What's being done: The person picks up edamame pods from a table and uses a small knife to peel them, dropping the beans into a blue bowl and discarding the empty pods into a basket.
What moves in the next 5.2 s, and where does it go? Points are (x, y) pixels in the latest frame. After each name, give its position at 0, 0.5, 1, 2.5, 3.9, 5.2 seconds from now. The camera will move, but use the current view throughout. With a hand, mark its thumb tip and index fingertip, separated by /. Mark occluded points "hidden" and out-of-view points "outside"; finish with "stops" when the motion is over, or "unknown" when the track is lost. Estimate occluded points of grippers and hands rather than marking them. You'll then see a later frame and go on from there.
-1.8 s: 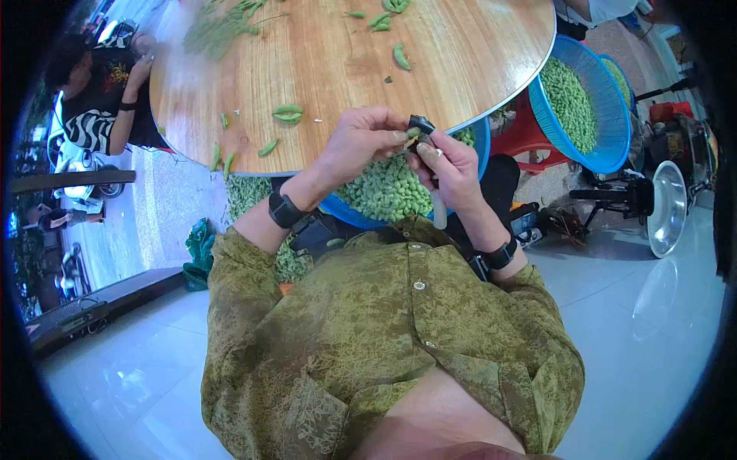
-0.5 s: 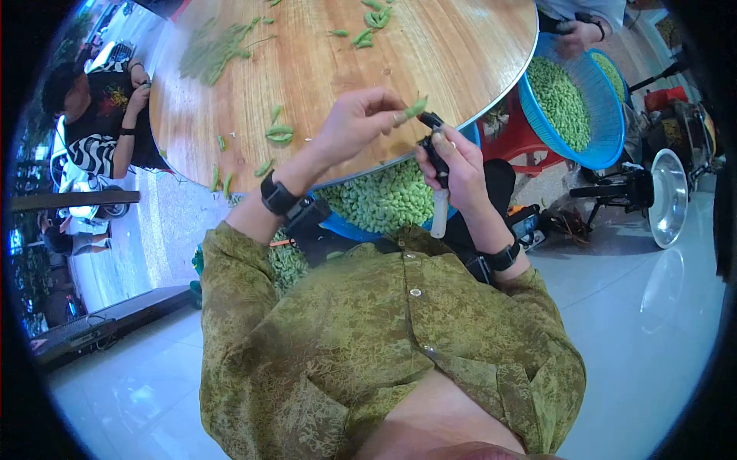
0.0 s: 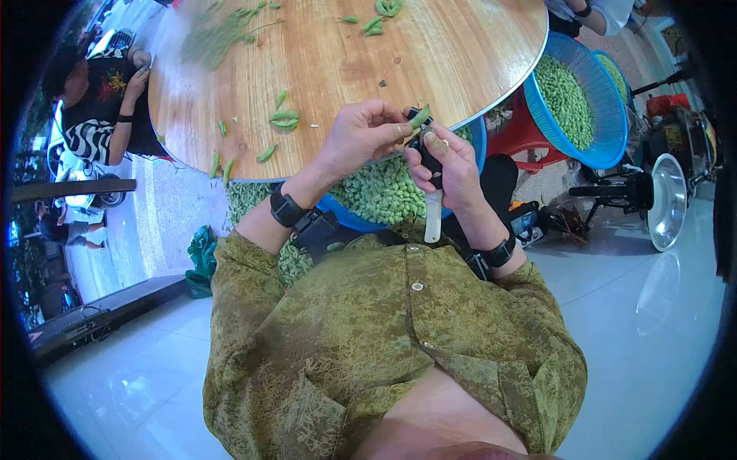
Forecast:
small knife with black and white handle: (432, 174) (441, 182) (443, 186) (432, 165) (449, 162) (444, 183)
green edamame pod: (418, 118) (420, 125) (421, 122) (402, 169) hidden hidden
small bunch of edamame pods: (381, 15) (381, 15) (381, 15) (381, 15) (405, 43) (374, 78)
left hand: (404, 127)/(406, 123) (401, 128)/(406, 130) (412, 135)/(410, 134) (385, 181)/(392, 167) (395, 33)/(393, 31) (411, 137)/(419, 135)
right hand: (432, 133)/(410, 118) (437, 133)/(413, 128) (440, 133)/(416, 124) (425, 168)/(431, 162) (445, 160)/(438, 158) (438, 154)/(417, 135)

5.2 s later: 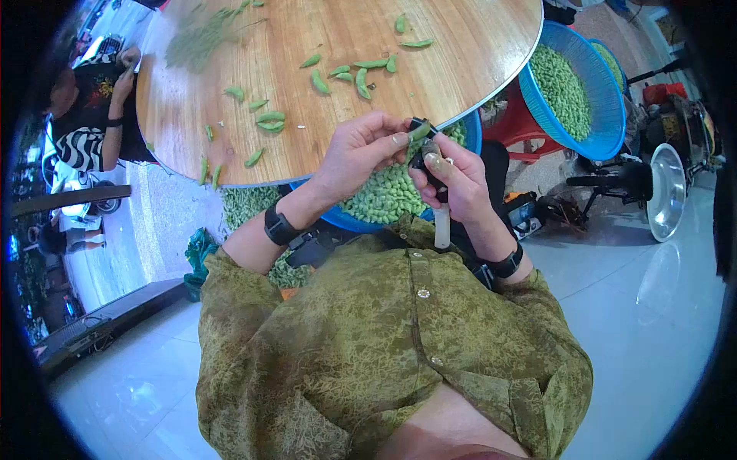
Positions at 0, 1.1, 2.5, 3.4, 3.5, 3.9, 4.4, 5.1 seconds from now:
small knife with black and white handle: (438, 184) (441, 194) (422, 178) (416, 170) (425, 170) (425, 181) (430, 186) (431, 185)
green edamame pod: (418, 133) (416, 136) (407, 178) hidden hidden hidden hidden hidden
green edamame pod: (319, 82) (319, 82) (319, 82) (311, 81) (312, 69) (399, 125) (403, 136) (409, 136)
left hand: (402, 136)/(410, 133) (401, 146)/(402, 157) (399, 180)/(406, 178) (311, 100)/(322, 85) (312, 94)/(322, 79) (395, 136)/(397, 132) (393, 149)/(396, 147) (395, 145)/(403, 141)
right hand: (430, 154)/(408, 134) (432, 153)/(410, 140) (421, 182)/(427, 176) (409, 175)/(416, 170) (413, 176)/(423, 172) (417, 149)/(397, 138) (422, 154)/(397, 137) (422, 149)/(401, 143)

